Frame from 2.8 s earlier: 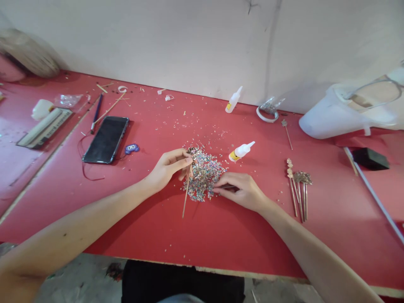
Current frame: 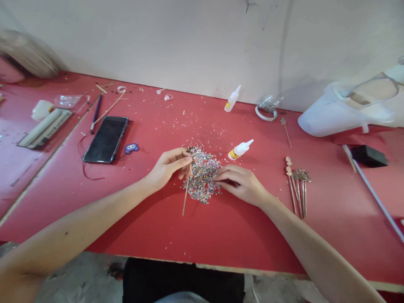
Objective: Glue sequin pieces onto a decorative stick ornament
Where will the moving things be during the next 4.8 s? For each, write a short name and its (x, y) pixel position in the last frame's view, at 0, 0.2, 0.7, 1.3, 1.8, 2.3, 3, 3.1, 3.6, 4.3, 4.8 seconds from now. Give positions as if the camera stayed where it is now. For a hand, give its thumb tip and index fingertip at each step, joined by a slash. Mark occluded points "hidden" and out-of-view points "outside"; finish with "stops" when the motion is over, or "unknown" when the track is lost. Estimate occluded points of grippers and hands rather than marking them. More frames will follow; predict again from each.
gold decorative stick ornament: (188, 178) (188, 178) (188, 178) (197, 185) (198, 186) stops
left hand: (192, 158)/(190, 164) (192, 158)/(190, 164) (192, 158)/(190, 164) (200, 170)/(196, 169) (198, 174)/(201, 179) (205, 177)/(203, 180) (204, 177)/(202, 180) (204, 178)/(202, 181) (204, 179)/(202, 179) (203, 176)/(189, 170) (204, 177)/(191, 171)
right hand: (219, 182)/(214, 183) (218, 182)/(213, 183) (218, 181)/(212, 184) (219, 178)/(218, 177) (219, 178)/(216, 177) (218, 181)/(213, 180) (216, 180)/(213, 178) (215, 180)/(213, 179) (219, 176)/(218, 176) stops

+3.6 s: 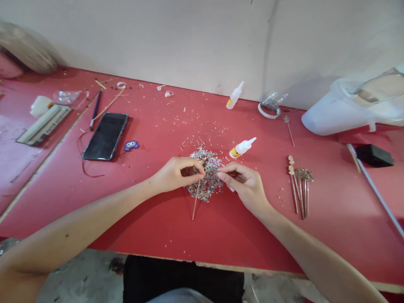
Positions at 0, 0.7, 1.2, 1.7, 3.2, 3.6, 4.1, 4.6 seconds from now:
gold decorative stick ornament: (199, 185) (200, 187) (199, 186) (198, 187) (204, 186) (207, 184) (215, 180) (214, 183)
left hand: (204, 177)/(202, 177) (203, 174)/(189, 168) (204, 176)/(192, 170) (204, 177)/(192, 170) (204, 174)/(203, 157) (204, 175)/(206, 163) (205, 180)/(207, 166) (205, 184)/(210, 169)

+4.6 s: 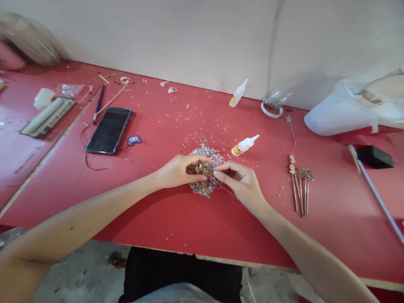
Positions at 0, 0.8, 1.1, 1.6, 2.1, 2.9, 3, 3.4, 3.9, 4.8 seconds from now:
gold decorative stick ornament: (216, 179) (215, 174) (214, 172) (212, 171) (212, 171) (213, 172) (213, 172) (211, 172) stops
left hand: (207, 179)/(212, 165) (209, 174)/(209, 167) (210, 172)/(207, 170) (208, 171)/(207, 169) (208, 171)/(208, 169) (207, 178)/(212, 164) (207, 178)/(212, 163) (208, 178)/(211, 166) (208, 178)/(211, 165) (204, 171)/(209, 165)

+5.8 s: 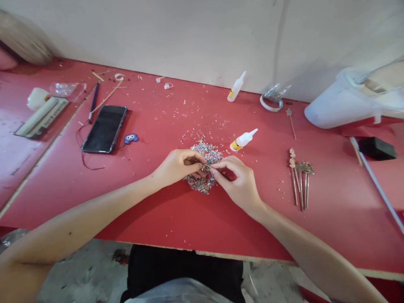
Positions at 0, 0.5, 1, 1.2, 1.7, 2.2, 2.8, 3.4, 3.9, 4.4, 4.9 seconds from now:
gold decorative stick ornament: (207, 168) (208, 168) (210, 165) (211, 166) (200, 172) (176, 152) (205, 163) (211, 166) (206, 164) stops
left hand: (203, 166)/(206, 164) (202, 164)/(209, 163) (206, 169)/(209, 159) (206, 171)/(206, 162) (202, 172)/(203, 167) (174, 153)/(180, 148) (194, 186)/(199, 170) (196, 182)/(193, 175) (198, 185)/(192, 179) stops
right hand: (214, 169)/(212, 171) (214, 170)/(213, 172) (220, 170)/(218, 169) (222, 170)/(220, 169) (233, 172)/(233, 170) (237, 168)/(237, 166) (231, 164)/(230, 162) (217, 171)/(216, 170) (213, 174)/(212, 175) (211, 175)/(209, 177) (210, 177)/(208, 180)

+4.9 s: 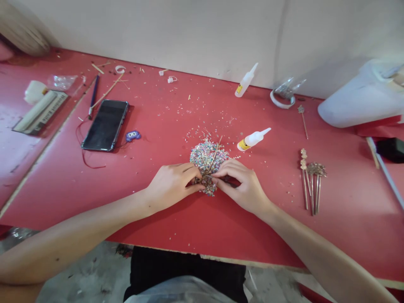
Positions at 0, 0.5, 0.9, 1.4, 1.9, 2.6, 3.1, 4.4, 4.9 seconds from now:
gold decorative stick ornament: (211, 164) (211, 164) (210, 164) (210, 160) (210, 161) (210, 161) (210, 160) (213, 156) (208, 157)
left hand: (204, 185)/(197, 181) (205, 184)/(198, 180) (203, 185)/(196, 180) (205, 185)/(196, 180) (206, 185)/(196, 181) (204, 186)/(196, 181) (204, 186)/(196, 181) (204, 181)/(196, 176) (198, 177)/(196, 169)
right hand: (215, 178)/(214, 181) (214, 178)/(213, 181) (218, 176)/(215, 175) (218, 179)/(214, 178) (217, 180)/(214, 181) (217, 181)/(215, 181) (216, 182)/(215, 184) (221, 178)/(218, 177) (219, 189)/(215, 190)

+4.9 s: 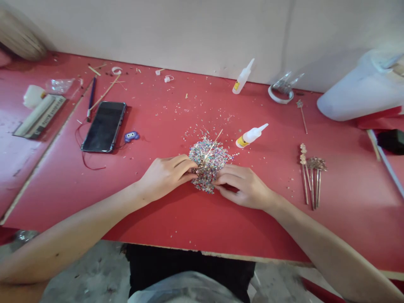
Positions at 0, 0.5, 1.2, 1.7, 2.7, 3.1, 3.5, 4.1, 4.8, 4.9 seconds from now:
right hand: (219, 186)/(215, 188) (221, 186)/(219, 189) (220, 187)/(216, 187) (218, 186)/(215, 187) (214, 173)/(213, 174) (211, 167)/(211, 170) stops

